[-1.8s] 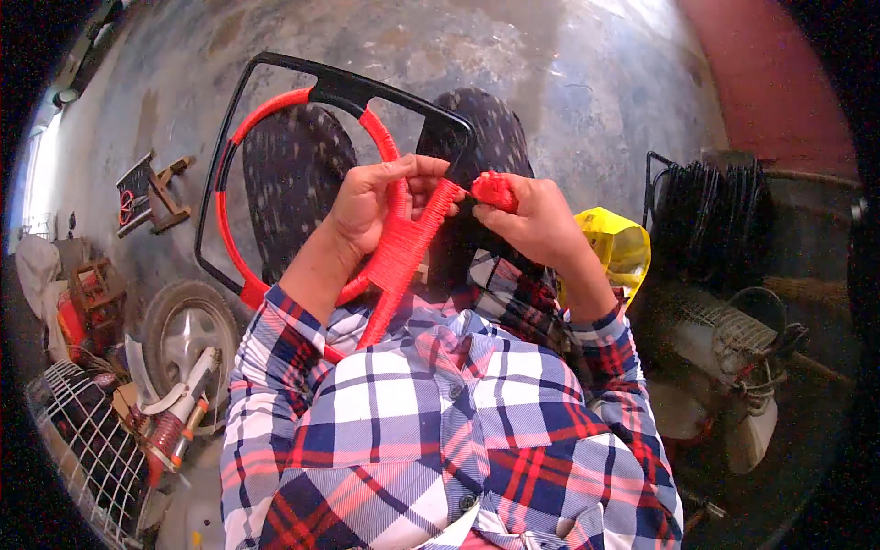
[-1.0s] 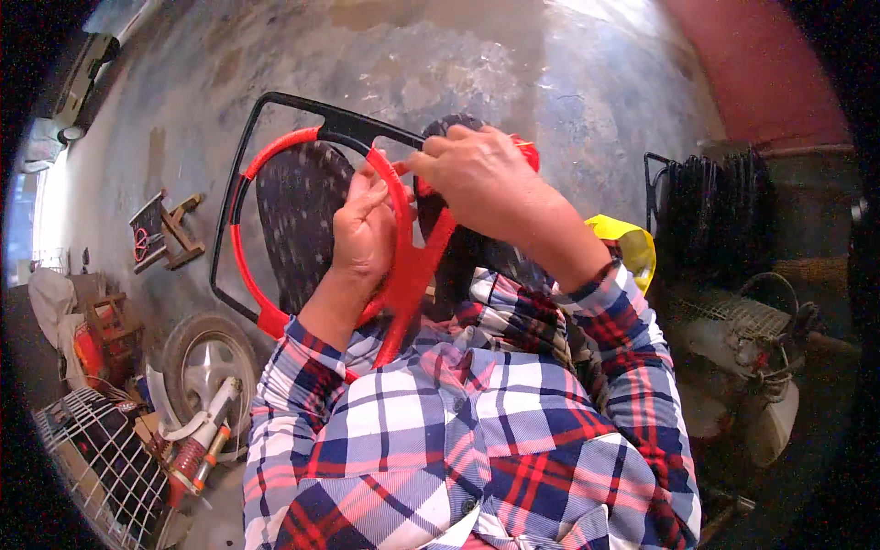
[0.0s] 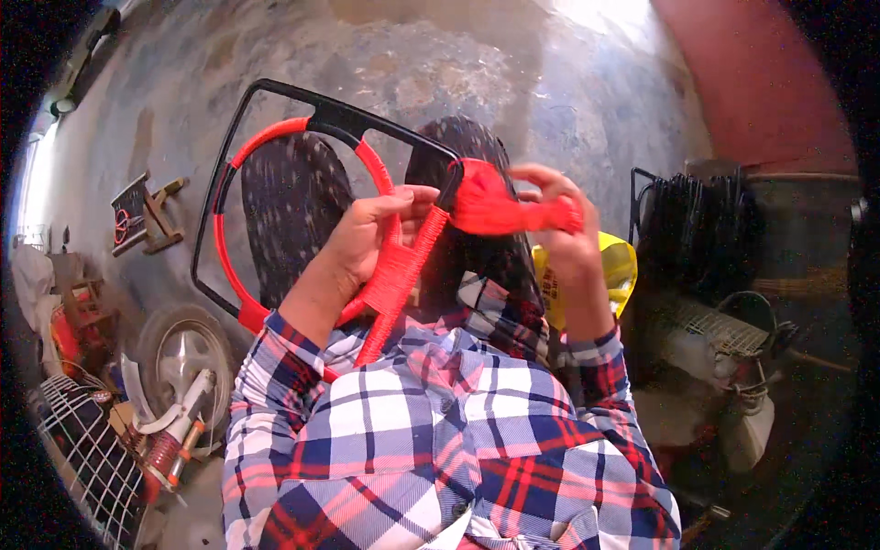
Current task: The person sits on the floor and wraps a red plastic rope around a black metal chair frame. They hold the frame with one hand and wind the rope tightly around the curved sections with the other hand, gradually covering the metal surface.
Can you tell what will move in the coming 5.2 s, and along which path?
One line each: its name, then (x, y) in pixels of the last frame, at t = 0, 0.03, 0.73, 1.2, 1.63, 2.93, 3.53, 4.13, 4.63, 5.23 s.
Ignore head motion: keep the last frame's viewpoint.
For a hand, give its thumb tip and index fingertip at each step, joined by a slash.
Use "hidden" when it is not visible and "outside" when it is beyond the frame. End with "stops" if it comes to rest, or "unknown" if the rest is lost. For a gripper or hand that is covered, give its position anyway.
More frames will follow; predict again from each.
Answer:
bundle of red plastic rope: (509, 209) (522, 217) (511, 247) (543, 250) (651, 246) (453, 208) (489, 180) (641, 241) (511, 251) (532, 279)
left hand: (402, 192)/(432, 190) (404, 194)/(433, 193) (423, 209)/(438, 193) (429, 214)/(433, 199) (409, 193)/(426, 190) (383, 174)/(419, 173) (381, 173)/(411, 175) (408, 189)/(438, 196) (399, 187)/(435, 196) (398, 188)/(438, 193)
right hand: (533, 225)/(532, 193) (554, 233)/(546, 198) (477, 235)/(482, 227) (521, 237)/(531, 215) (661, 202)/(661, 205) (461, 191)/(483, 129) (520, 164)/(540, 145) (673, 205)/(652, 199) (487, 248)/(487, 232) (517, 270)/(527, 269)

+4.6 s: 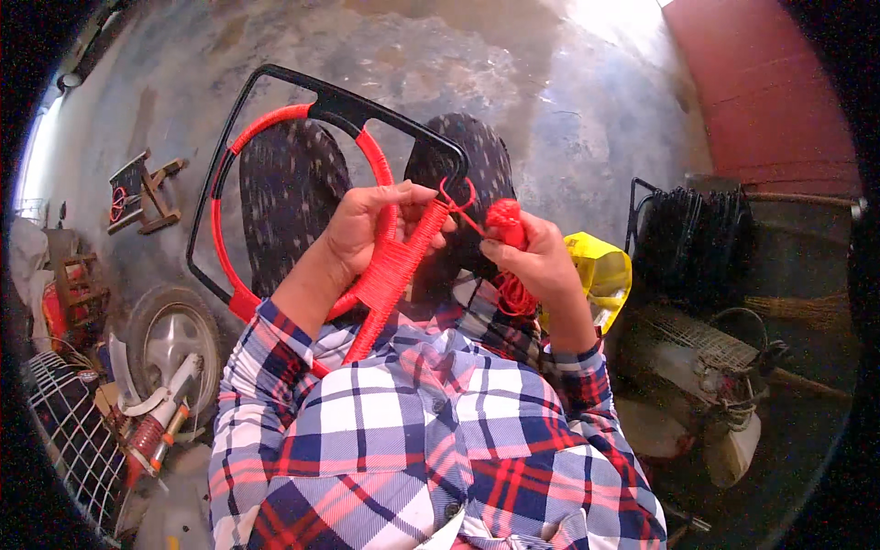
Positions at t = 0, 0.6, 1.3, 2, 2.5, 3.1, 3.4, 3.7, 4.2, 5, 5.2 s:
bundle of red plastic rope: (510, 254) (529, 284) (529, 261) (530, 268) (532, 274) (560, 223) (528, 216) (523, 214) (507, 217) (453, 147) (439, 144)
left hand: (403, 182)/(437, 194) (401, 183)/(441, 191) (403, 188)/(438, 196) (413, 188)/(435, 196) (407, 185)/(436, 195) (412, 182)/(435, 200) (393, 173)/(430, 177) (388, 169)/(426, 171) (390, 172)/(422, 173) (382, 168)/(418, 162) (387, 168)/(424, 168)
right hand: (486, 250)/(488, 233) (515, 273)/(525, 273) (527, 232)/(534, 235) (519, 239)/(532, 252) (526, 244)/(534, 251) (562, 204)/(575, 177) (526, 194)/(522, 162) (518, 190)/(511, 169) (499, 199)/(504, 177) (485, 149)/(498, 120) (483, 194)/(493, 172)

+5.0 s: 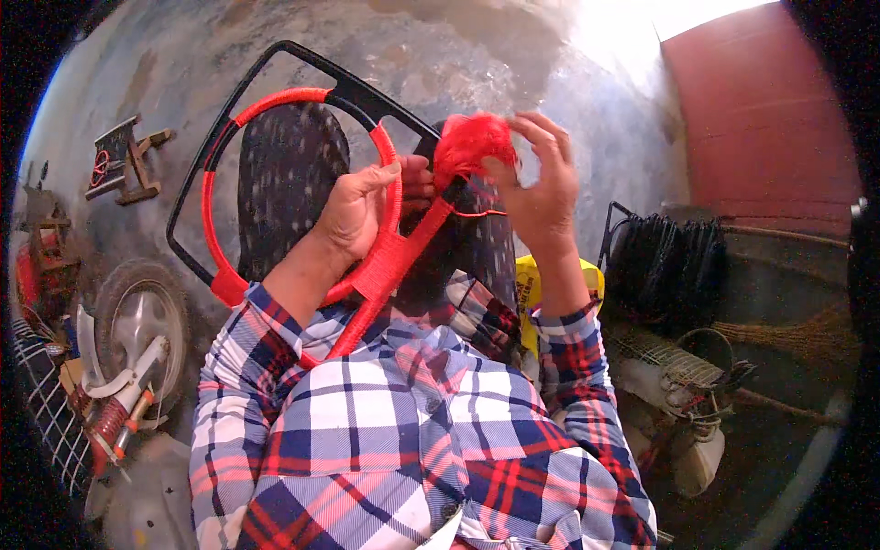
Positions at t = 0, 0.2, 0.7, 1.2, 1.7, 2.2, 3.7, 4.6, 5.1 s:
bundle of red plastic rope: (465, 151) (450, 146) (522, 218) (526, 244) (517, 286) (581, 263) (443, 204) (532, 267) (513, 256)
left hand: (392, 162)/(425, 161) (397, 163)/(431, 168) (407, 180)/(437, 187) (424, 194)/(441, 192) (429, 194)/(443, 188) (418, 176)/(433, 183) (384, 152)/(416, 161) (413, 172)/(444, 189) (407, 169)/(444, 190)
right hand: (495, 157)/(513, 132) (483, 200)/(495, 180) (570, 228)/(566, 215) (523, 221)/(530, 188) (505, 282)/(516, 250) (590, 229)/(592, 219) (452, 184)/(475, 137) (530, 245)/(533, 240) (494, 239)/(491, 218)

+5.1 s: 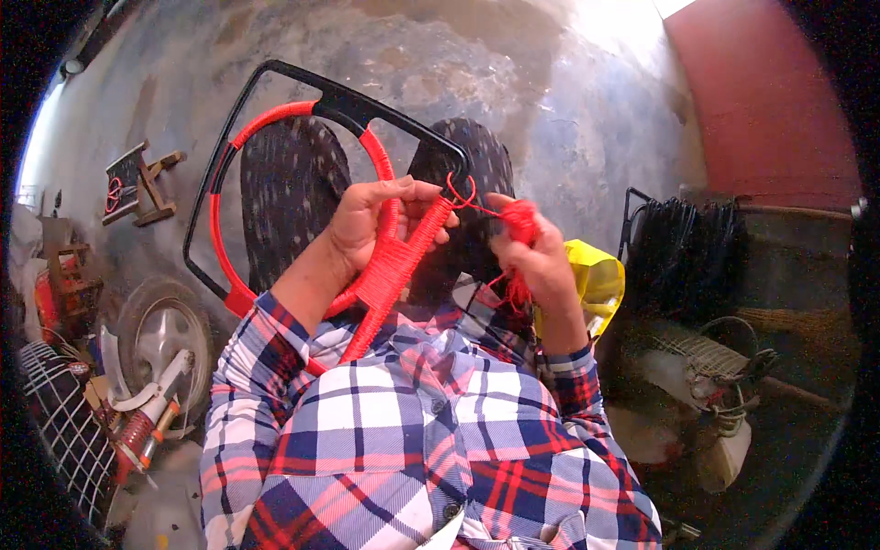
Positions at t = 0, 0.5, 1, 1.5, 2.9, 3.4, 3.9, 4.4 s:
bundle of red plastic rope: (520, 252) (534, 270) (530, 284) (533, 248) (450, 144) stops
left hand: (403, 173)/(444, 190) (401, 177)/(443, 182) (399, 163)/(440, 187) (383, 156)/(429, 180) (396, 169)/(428, 165) (392, 168)/(429, 162) (381, 186)/(405, 180) (381, 168)/(421, 173)
right hand: (498, 236)/(495, 215) (515, 260)/(521, 256) (512, 264)/(521, 270) (531, 229)/(532, 208) (710, 140)/(702, 46) (750, 160)/(727, 60) (747, 185)/(723, 113) unknown

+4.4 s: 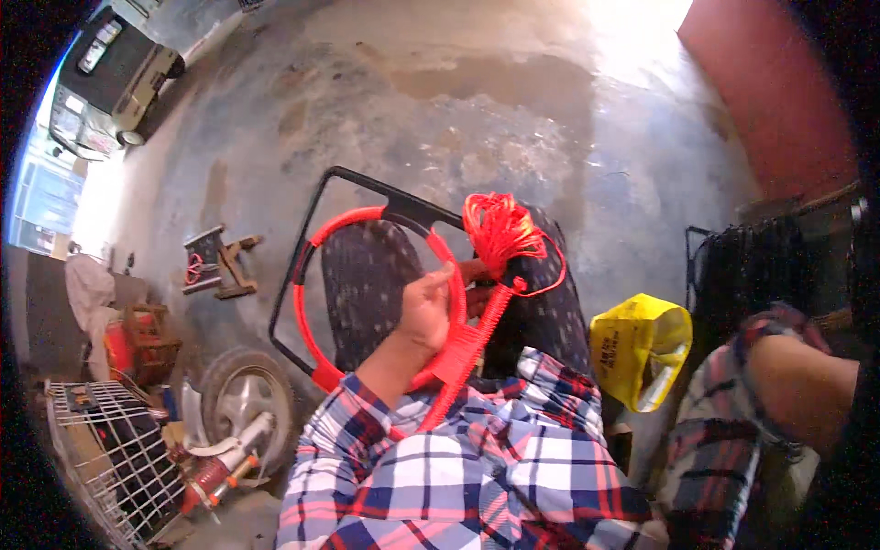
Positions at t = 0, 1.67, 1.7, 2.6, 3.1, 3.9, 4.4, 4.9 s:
bundle of red plastic rope: (500, 236) (550, 313) (552, 312) (643, 309) (725, 294) (643, 295) (529, 309) (510, 296)
left hand: (444, 262)/(481, 261) (482, 289)/(502, 276) (482, 290)/(500, 275) (471, 267)/(498, 273) (480, 270)/(506, 275) (470, 266)/(499, 270) (458, 265)/(498, 258) (448, 260)/(485, 249)

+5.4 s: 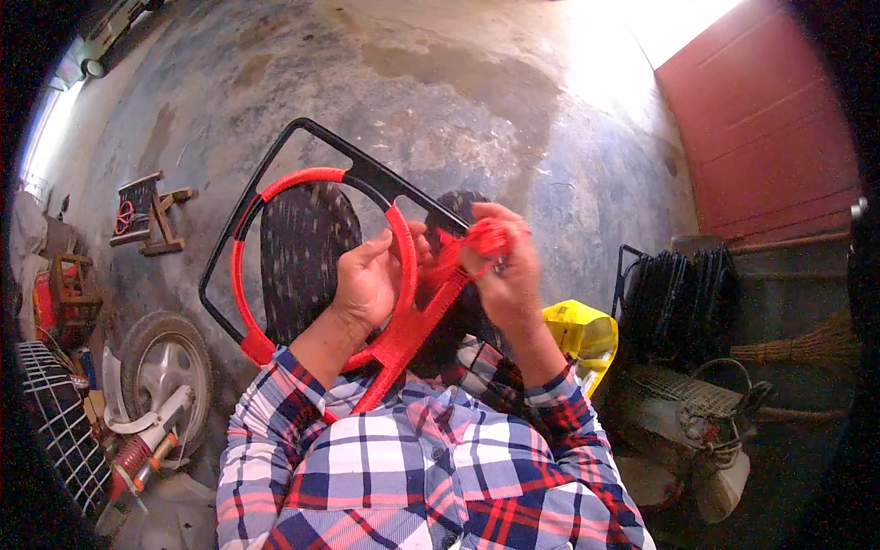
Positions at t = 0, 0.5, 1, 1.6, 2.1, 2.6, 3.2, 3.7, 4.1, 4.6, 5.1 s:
bundle of red plastic rope: (467, 250) (522, 306) (539, 307) (512, 316) (505, 324) (532, 319) (567, 332) (562, 319) (553, 275) (458, 232) (469, 229)
left hand: (383, 230)/(419, 226) (407, 243)/(434, 253) (423, 258)/(456, 270) (423, 259)/(450, 264) (421, 246)/(451, 261) (407, 241)/(447, 255) (403, 239)/(446, 259) (401, 240)/(444, 258) (405, 240)/(446, 260) (383, 233)/(409, 227) (387, 236)/(419, 229)
right hand: (469, 249)/(478, 221) (539, 301)/(536, 293) (527, 293)/(523, 279) (489, 308)/(500, 311) (486, 321)/(501, 328) (513, 300)/(515, 287) (597, 299)/(589, 305) (589, 298)/(576, 290) (564, 255)/(559, 223) (478, 237)/(459, 218) (481, 237)/(499, 199)

